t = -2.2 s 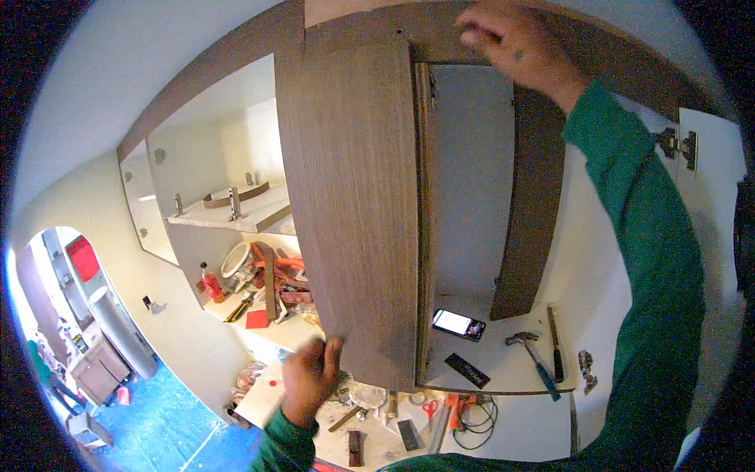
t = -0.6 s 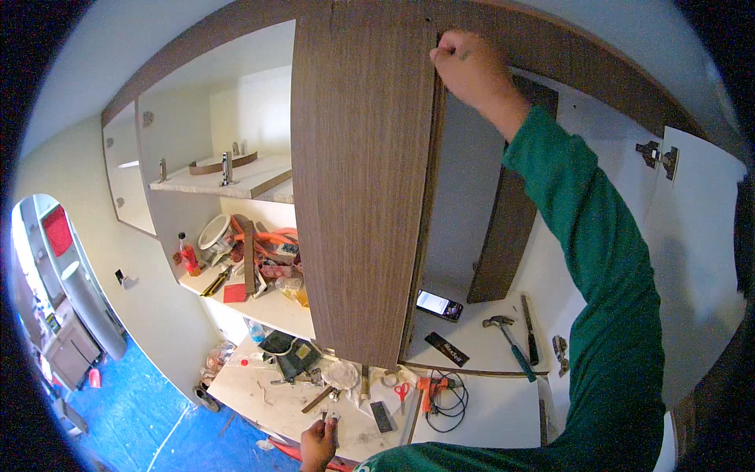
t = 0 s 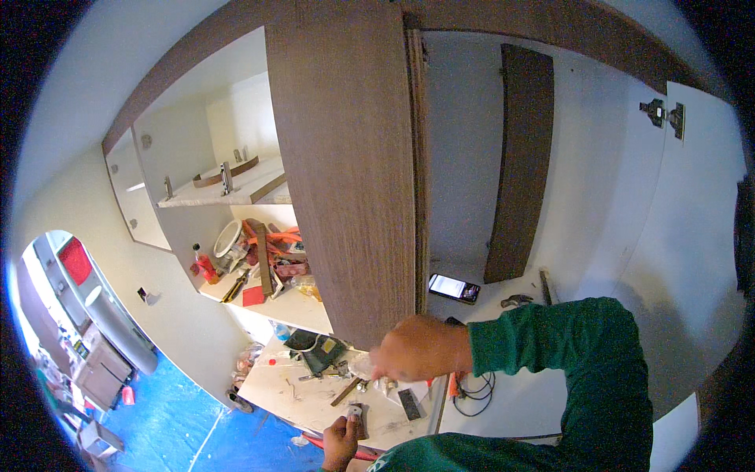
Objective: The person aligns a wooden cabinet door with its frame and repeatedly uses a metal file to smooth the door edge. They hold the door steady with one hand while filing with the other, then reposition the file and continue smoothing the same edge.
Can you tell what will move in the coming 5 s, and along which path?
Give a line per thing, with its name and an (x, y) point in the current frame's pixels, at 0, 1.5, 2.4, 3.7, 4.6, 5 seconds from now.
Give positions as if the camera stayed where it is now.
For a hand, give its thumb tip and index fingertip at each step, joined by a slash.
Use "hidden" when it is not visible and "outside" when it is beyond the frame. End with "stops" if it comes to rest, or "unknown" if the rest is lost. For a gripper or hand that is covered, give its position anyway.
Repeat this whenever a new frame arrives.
long flat steel ruler: (353, 418) (498, 156) (375, 82) (418, 19) (117, 23) (123, 54)
left hand: (352, 418)/(349, 427) (415, 147)/(419, 101) (399, 159)/(389, 128) (283, 89)/(298, 70) (266, 3)/outside (279, 31)/(302, 16)
right hand: (385, 369)/(385, 358) (512, 227)/(483, 239) (431, 139)/(449, 154) (467, 69)/(466, 55) (419, 41)/(427, 40) (426, 59)/(431, 60)

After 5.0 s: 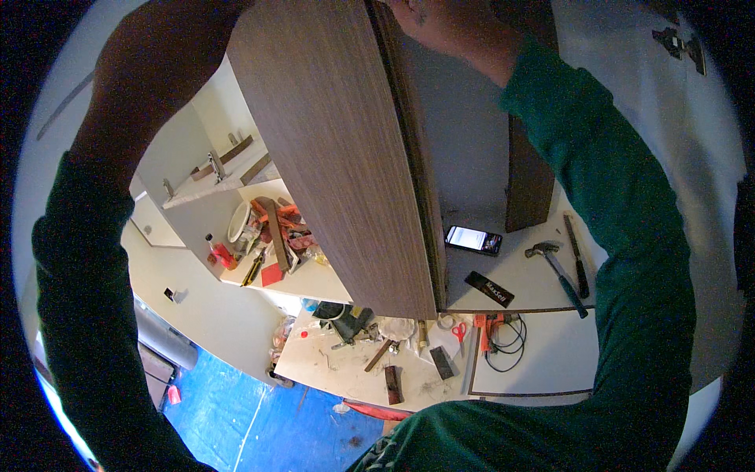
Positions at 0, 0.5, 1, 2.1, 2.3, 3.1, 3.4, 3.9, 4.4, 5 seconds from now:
long flat steel ruler: (68, 100) (280, 88) (304, 227) (61, 114) (263, 97) (75, 91) (236, 73) outside (273, 6) (301, 27)
left hand: (212, 13)/outside (252, 111)/(270, 84) (318, 242)/(323, 212) (210, 12)/outside (261, 113)/(275, 81) (210, 10)/(211, 7) (272, 84)/(298, 51) (220, 5)/outside (241, 6)/outside (267, 52)/(278, 30)
right hand: outside (417, 80)/(411, 73) (436, 193)/(429, 183) outside (422, 70)/(411, 57) outside (423, 52)/(408, 38) outside outside outside

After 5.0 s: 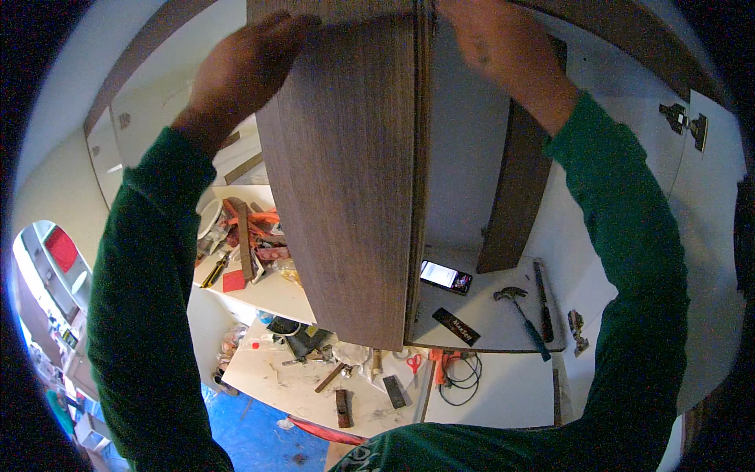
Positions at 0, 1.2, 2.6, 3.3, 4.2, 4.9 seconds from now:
long flat steel ruler: (330, 28) (344, 225) (332, 7) outside hidden (274, 139)
left hand: (285, 45)/(302, 25) (314, 248)/(332, 222) (265, 306)/(255, 278) (341, 437)/(334, 432) (348, 440)/(344, 439) (339, 463)/(337, 463)
right hand: (459, 30)/(456, 21) (451, 232)/(437, 214) (435, 107)/(450, 100) outside outside (426, 165)/(429, 159)

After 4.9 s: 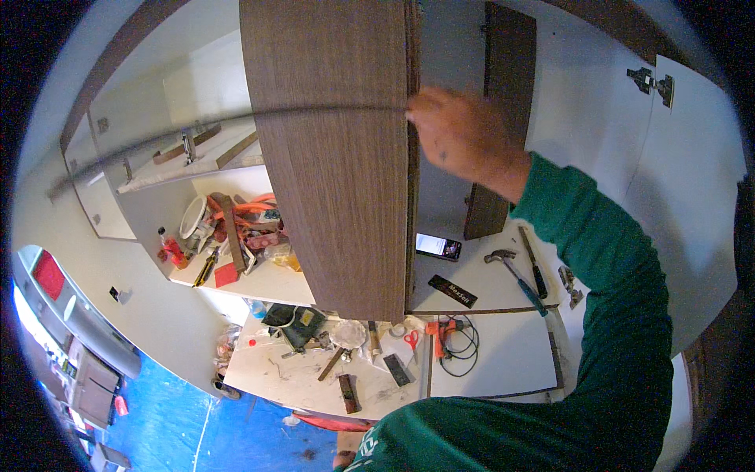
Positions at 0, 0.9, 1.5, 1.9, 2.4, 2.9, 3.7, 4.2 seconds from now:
long flat steel ruler: (271, 111) (331, 242) (332, 58) (337, 117) (343, 181) (355, 102) (391, 218) hidden
left hand: (353, 448)/(351, 448) (350, 226)/(368, 240) (449, 151)/(440, 154) (275, 35)/(295, 20) (335, 202)/(328, 191) (310, 120)/(320, 85) outside (381, 471)/outside
right hand: (419, 127)/(421, 121) (443, 222)/(436, 207) (436, 88)/(426, 73) (428, 53)/(426, 45) (423, 158)/(407, 147) (436, 99)/(416, 79) (433, 188)/(406, 183) (434, 88)/(413, 69)

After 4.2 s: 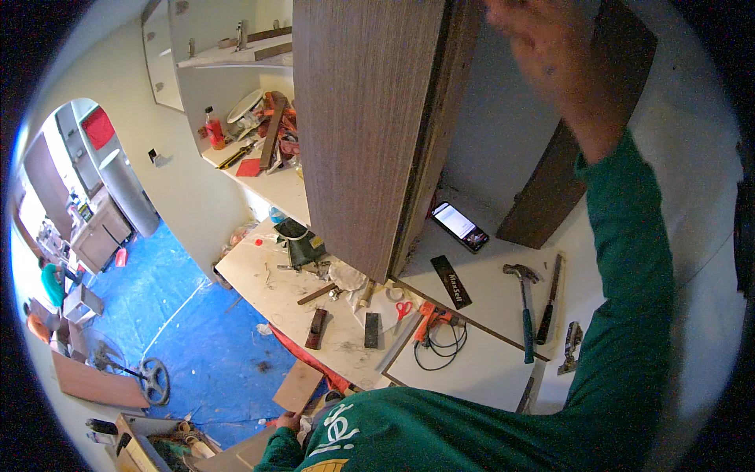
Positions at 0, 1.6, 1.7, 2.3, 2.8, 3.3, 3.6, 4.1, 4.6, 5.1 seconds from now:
long flat steel ruler: hidden hidden hidden (403, 140) (402, 161) (401, 180) (402, 167) (402, 141) (406, 227) (591, 64)
left hand: (301, 416)/(297, 417) (299, 419)/(295, 420) (296, 419)/(293, 421) (296, 415)/(294, 419) (299, 396)/(298, 403) (295, 420)/(290, 425) (294, 418)/(290, 422) (299, 418)/(293, 421) (290, 387)/(287, 390) (378, 68)/(372, 6)
right hand: (494, 27)/outside (478, 40)/(481, 43) (478, 46)/(482, 51) (451, 169)/(458, 153) (493, 45)/(487, 34) (452, 184)/(452, 175) (505, 72)/(501, 48) (463, 158)/(443, 133) (441, 229)/(426, 219) (562, 114)/(549, 100)

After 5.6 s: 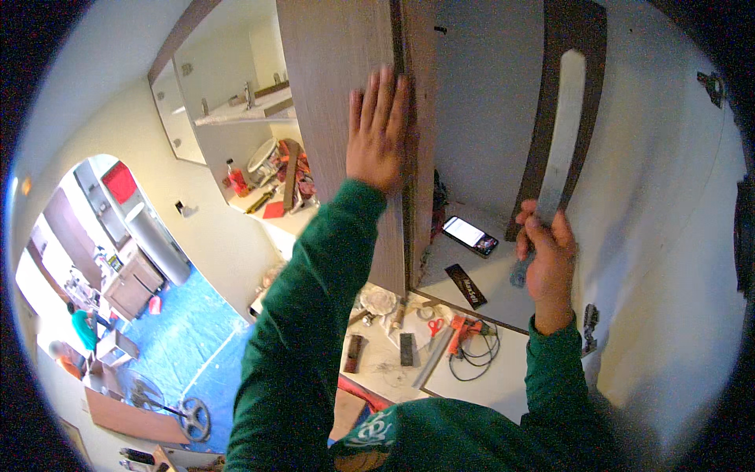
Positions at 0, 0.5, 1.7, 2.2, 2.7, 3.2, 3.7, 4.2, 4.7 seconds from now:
long flat steel ruler: (558, 165) (510, 230) (411, 300) (350, 313) (307, 334) (383, 335) (404, 334) (372, 318) (343, 262)
left hand: (412, 124)/(399, 79) (375, 360)/(381, 345) (388, 324)/(394, 318) (352, 323)/(361, 332) (277, 322)/(274, 312) (365, 376)/(376, 382) (377, 364)/(378, 365) (379, 321)/(376, 324) (352, 256)/(357, 251)
right hand: (532, 218)/(527, 207) (496, 264)/(491, 262) (399, 334)/(402, 351) (408, 334)/(408, 337) (388, 361)/(381, 349) (432, 303)/(422, 307) (425, 307)/(415, 315) (409, 269)/(403, 295) (394, 208)/(391, 229)

